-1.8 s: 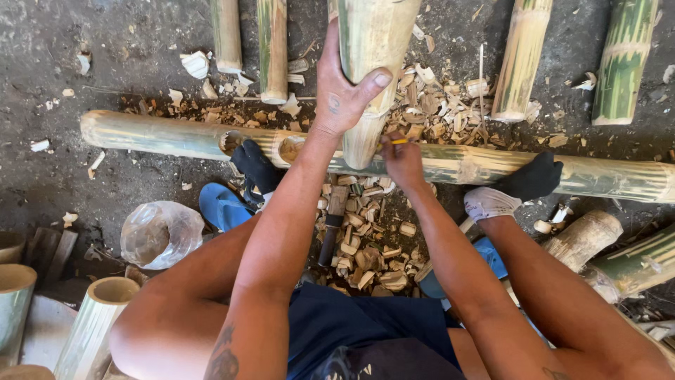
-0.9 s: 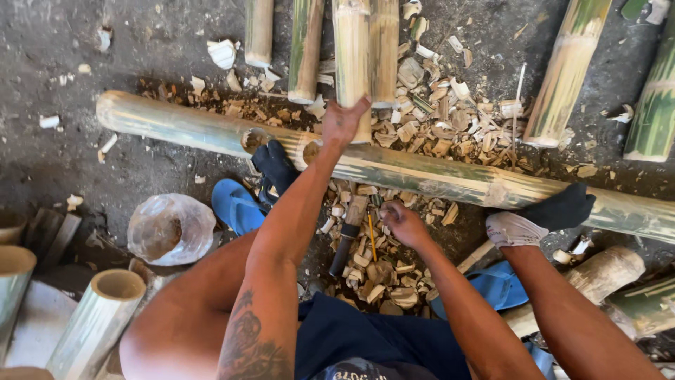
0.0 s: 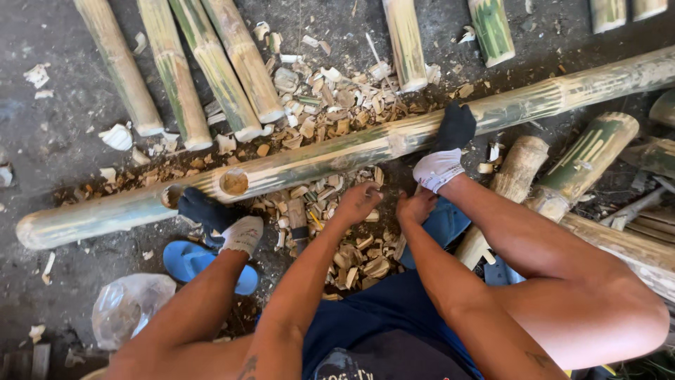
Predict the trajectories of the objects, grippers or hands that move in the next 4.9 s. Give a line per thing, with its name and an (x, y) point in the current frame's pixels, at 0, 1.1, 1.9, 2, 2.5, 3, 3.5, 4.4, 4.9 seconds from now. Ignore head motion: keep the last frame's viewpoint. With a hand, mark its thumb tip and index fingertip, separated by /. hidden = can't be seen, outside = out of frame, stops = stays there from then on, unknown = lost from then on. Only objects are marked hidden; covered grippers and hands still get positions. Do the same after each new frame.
wooden-handled chisel: (299, 227) (295, 211) (230, 158) (237, 155) (237, 151) (231, 156) (231, 160) (243, 157) (243, 161)
claw hammer with wooden handle: (413, 211) (334, 204) (327, 195) (325, 195) (301, 188) (140, 178) (1, 212) outside outside
left hand: (381, 196)/(377, 187) (302, 193)/(287, 174) (232, 143)/(227, 137) (245, 142)/(242, 136) (246, 139)/(238, 133) (240, 145)/(235, 143) (237, 145)/(230, 141) (246, 146)/(244, 139) (250, 148)/(245, 141)
right hand: (404, 194)/(433, 190) (334, 181)/(339, 183) (331, 181)/(338, 188) (329, 182)/(336, 187) (317, 173)/(316, 174) (225, 153)/(236, 129) (158, 153)/(149, 126) (83, 161)/(81, 131) (123, 172)/(141, 148)

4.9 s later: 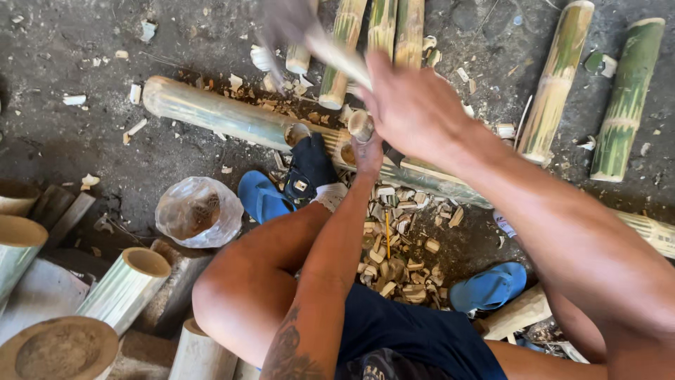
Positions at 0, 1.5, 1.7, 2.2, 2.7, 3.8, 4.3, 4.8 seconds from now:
wooden-handled chisel: (366, 135) (377, 155) (376, 153) (405, 119) (392, 128) (468, 149) (482, 159) (485, 169)
claw hammer with wooden handle: (353, 65) (469, 188) (454, 179) (453, 170) (477, 193) (662, 236) (548, 216) (546, 229)
left hand: (380, 128)/(377, 120) (385, 142)/(377, 137) (381, 134)/(374, 129) (422, 101)/(422, 104) (407, 110)/(390, 101) (477, 170)/(487, 132) (488, 180)/(500, 148) (481, 191)/(499, 169)
right hand: (369, 94)/(382, 82) (459, 183)/(473, 178) (447, 176)/(459, 177) (448, 165)/(457, 166) (469, 187)/(473, 189) (632, 223)/(656, 222) (529, 215)/(541, 202) (545, 207)/(547, 205)

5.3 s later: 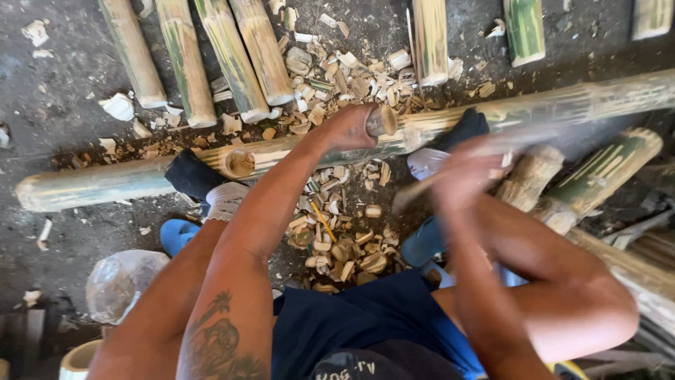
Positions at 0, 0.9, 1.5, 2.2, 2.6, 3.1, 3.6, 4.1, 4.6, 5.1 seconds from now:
wooden-handled chisel: (373, 125) (372, 130) (340, 164) (256, 119) (246, 128) (252, 130) (252, 137) (250, 132) (250, 117) (258, 123)
claw hammer with wooden handle: (469, 164) (480, 147) (402, 177) (388, 182) (378, 182) (359, 156) (250, 133) (245, 133) (207, 104) (213, 47)
left hand: (375, 153)/(384, 123) (372, 154)/(376, 124) (351, 183)/(361, 158) (260, 99)/(244, 90) (248, 108)/(234, 105) (257, 110)/(246, 107) (262, 116)/(249, 109) (262, 113)/(250, 106) (265, 104)/(257, 100) (270, 109)/(258, 103)
right hand: (453, 148)/(456, 139) (475, 151)/(476, 147) (396, 180)/(396, 177) (376, 184)/(378, 179) (370, 187)/(374, 181) (349, 158)/(353, 154) (265, 138)/(248, 110) (255, 141)/(250, 114) (232, 112)/(232, 92) (227, 90)/(220, 60)

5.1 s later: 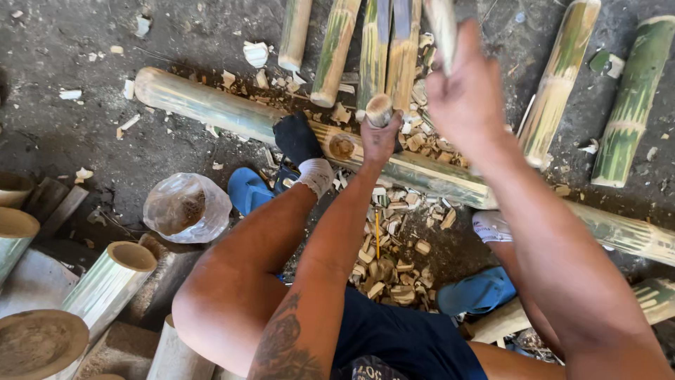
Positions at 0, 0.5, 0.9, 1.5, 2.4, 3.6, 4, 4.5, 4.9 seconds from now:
wooden-handled chisel: (382, 121) (385, 125) (422, 105) (444, 105) (474, 138) (484, 159) (479, 155) (471, 162) (468, 138)
claw hammer with wooden handle: (447, 47) (450, 178) (459, 203) (460, 205) (557, 184) outside (523, 201) (490, 205) (503, 221)
left hand: (399, 114)/(391, 105) (401, 116)/(398, 112) (443, 97)/(442, 92) (471, 102)/(454, 81) (490, 159)/(494, 128) (483, 179)/(495, 145) (479, 180)/(489, 155) (472, 175)/(481, 155) (487, 145)/(483, 114)
right hand: (435, 84)/(443, 59) (442, 181)/(444, 178) (451, 203)/(452, 200) (452, 202)/(455, 198) (541, 198)/(553, 180) outside (516, 210)/(518, 202) (483, 206)/(486, 202) (495, 222)/(497, 218)

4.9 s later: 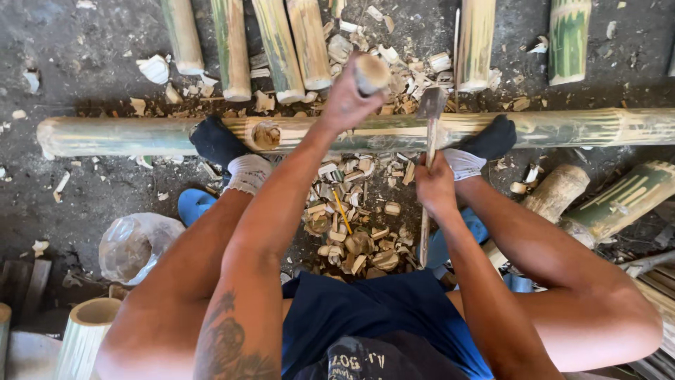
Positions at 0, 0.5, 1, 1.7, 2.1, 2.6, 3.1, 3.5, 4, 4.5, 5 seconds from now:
wooden-handled chisel: (363, 90) (376, 97) (399, 125) (401, 123) (402, 118) (395, 120) (356, 75) (270, 87) (263, 118) (293, 122) (281, 119)
claw hammer with wooden handle: (429, 164) (453, 170) (439, 166) (585, 145) (464, 150) (426, 160) (458, 171) (417, 168) (405, 159) (374, 115) (259, 112)
left hand: (383, 91)/(370, 58) (393, 114)/(385, 62) (407, 154)/(421, 106) (400, 146)/(412, 100) (400, 148)/(413, 111) (398, 145)/(401, 116) (381, 59)/(361, 44) (284, 72)/(265, 56) (270, 103)/(258, 98) (304, 109)/(290, 99) (296, 106)/(289, 100)
right hand: (422, 167)/(423, 162) (442, 175)/(444, 170) (439, 175)/(441, 165) (557, 145)/(566, 134) (457, 169)/(461, 159) (416, 173)/(418, 165) (447, 180)/(449, 177) (408, 176)/(408, 172) (397, 172)/(396, 166) (370, 131)/(366, 120) (280, 126)/(269, 99)

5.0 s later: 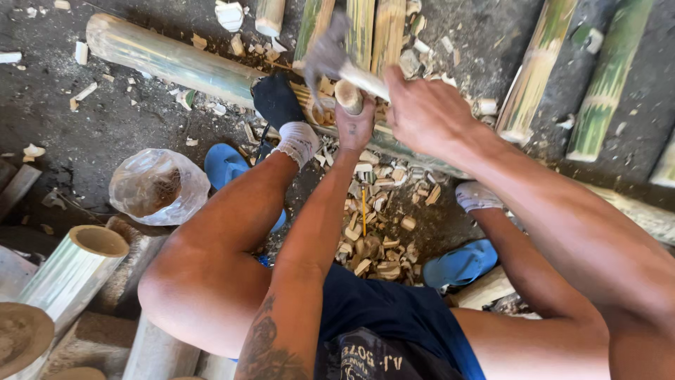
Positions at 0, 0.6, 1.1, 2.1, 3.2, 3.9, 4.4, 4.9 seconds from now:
wooden-handled chisel: (352, 108) (352, 110) (349, 111) (402, 78) (403, 81) (402, 94) (416, 120) (413, 86)
claw hammer with wooden handle: (385, 91) (375, 49) (368, 91) (460, 170) (569, 84) (444, 119) (482, 130) (512, 119)
left hand: (372, 101)/(367, 93) (370, 100)/(365, 96) (369, 99)/(367, 95) (422, 76)/(416, 61) (417, 85)/(419, 78) (421, 104)/(422, 89) (433, 129)/(434, 98) (428, 89)/(429, 69)
right hand: (401, 110)/(398, 83) (401, 83)/(404, 62) (388, 108)/(389, 84) (455, 172)/(453, 169) (543, 59)/(544, 50) (448, 132)/(452, 122) (477, 132)/(477, 126) (504, 126)/(505, 117)

